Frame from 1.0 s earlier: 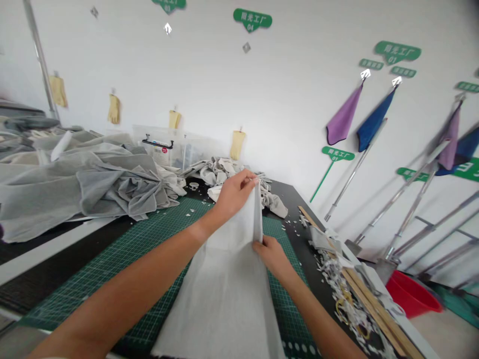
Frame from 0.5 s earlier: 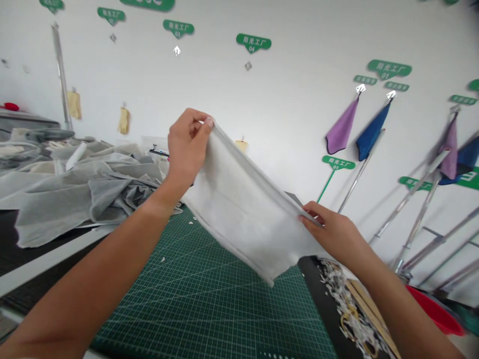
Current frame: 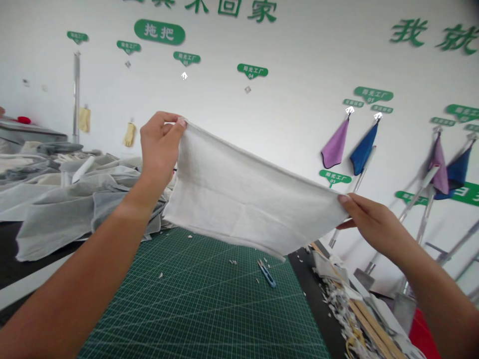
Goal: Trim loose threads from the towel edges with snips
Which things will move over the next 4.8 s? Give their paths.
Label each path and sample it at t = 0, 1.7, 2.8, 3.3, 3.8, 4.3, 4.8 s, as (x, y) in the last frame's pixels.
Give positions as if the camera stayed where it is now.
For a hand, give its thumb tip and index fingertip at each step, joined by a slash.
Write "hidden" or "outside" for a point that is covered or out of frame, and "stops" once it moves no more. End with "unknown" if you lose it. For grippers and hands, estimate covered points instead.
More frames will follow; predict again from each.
light grey towel: (243, 194) (241, 226) (255, 294) (218, 214) (153, 206) (121, 202) (121, 202)
left hand: (185, 120)/(182, 123) (187, 157)/(185, 158) (270, 263)/(274, 242) (211, 199)/(213, 190) unknown
right hand: (340, 199)/(332, 205) (321, 218)/(311, 213) (260, 254)/(254, 246) (271, 256)/(260, 262) (271, 250)/(264, 258) (248, 233)/(250, 231) (250, 205)/(249, 205)

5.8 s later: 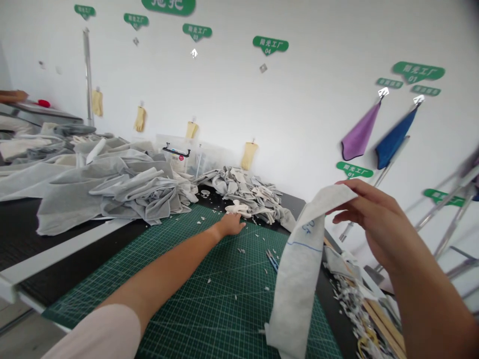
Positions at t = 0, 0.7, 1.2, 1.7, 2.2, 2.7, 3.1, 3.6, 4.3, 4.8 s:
pale towel with blue line: (298, 269) (288, 275) (282, 279) (275, 281) (271, 272) (266, 253) (284, 239) (286, 272) (292, 187) (309, 261)
crumpled cream cloth: (237, 209) (228, 203) stops
left hand: (245, 224)/(241, 218) (241, 209)/(239, 204) (288, 219)/(291, 222) (296, 231)/(295, 230) (299, 199)/(310, 203) (292, 170)/(299, 173) (278, 165)/(281, 164) (306, 197)/(292, 202) (252, 129)/(255, 137) (251, 123)/(259, 137)

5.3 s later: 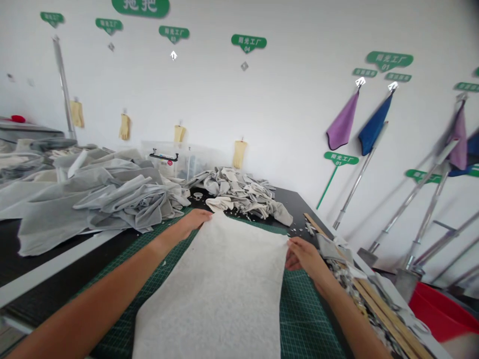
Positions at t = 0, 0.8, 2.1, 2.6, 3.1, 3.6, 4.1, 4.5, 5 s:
pale towel with blue line: (221, 294) (213, 307) (217, 299) (208, 295) (204, 299) (204, 300) (205, 303) stops
blue thread snips: hidden hidden (285, 228) (230, 222) (227, 218) (223, 221) (221, 224) stops
right hand: (288, 241)/(287, 246) (279, 257)/(277, 255) (279, 227)/(277, 230) (227, 218)/(228, 219) (222, 220)/(220, 220) (220, 221)/(220, 226) (217, 223)/(218, 228) stops

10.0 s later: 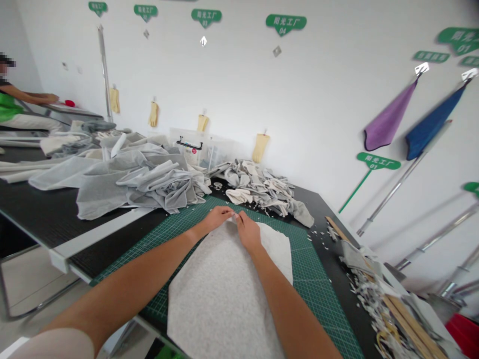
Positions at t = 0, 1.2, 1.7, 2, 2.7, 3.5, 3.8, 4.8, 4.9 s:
pale towel with blue line: (224, 286) (235, 290) (238, 300) (236, 301) (238, 300) (237, 297) stops
blue thread snips: (239, 218) hidden (302, 241) (301, 241) (301, 242) (303, 245) (302, 244) stops
left hand: (234, 213)/(235, 216) (244, 214)/(248, 213) (293, 243)/(290, 236) (285, 237)/(283, 235) (293, 240)/(294, 238) (289, 233)/(284, 238) (290, 238)/(288, 235) (291, 234)/(292, 234) (291, 233)/(292, 234)

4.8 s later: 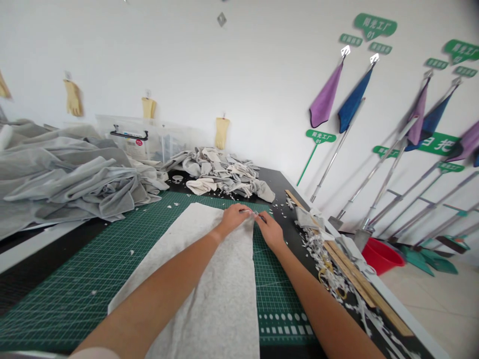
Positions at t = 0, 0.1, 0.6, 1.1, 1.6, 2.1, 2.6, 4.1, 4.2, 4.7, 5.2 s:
pale towel with blue line: (205, 282) (205, 282) (205, 281) (205, 281) (204, 281) (204, 281) (205, 281) (218, 197) (217, 184) (194, 171) (195, 262)
blue thread snips: (260, 217) (260, 216) (258, 216) (258, 216) (257, 217) (257, 216) (257, 217) (247, 225) (260, 214) (350, 169) (273, 208)
left hand: (251, 212)/(252, 212) (250, 211)/(252, 211) (251, 212)/(252, 212) (251, 213)/(253, 213) (251, 213)/(252, 214) (251, 213)/(252, 213) (251, 213)/(252, 214) (217, 100)/(219, 100) (203, 82)/(204, 84) (86, 9)/(109, 25) (151, 191)/(148, 190)
right hand: (258, 216)/(258, 220) (258, 215)/(257, 220) (257, 216)/(257, 223) (257, 216)/(258, 224) (257, 216)/(257, 224) (256, 217)/(257, 223) (258, 216)/(257, 225) (240, 232)/(250, 237) (250, 219)/(259, 226) (323, 171)/(343, 187) (263, 210)/(273, 220)

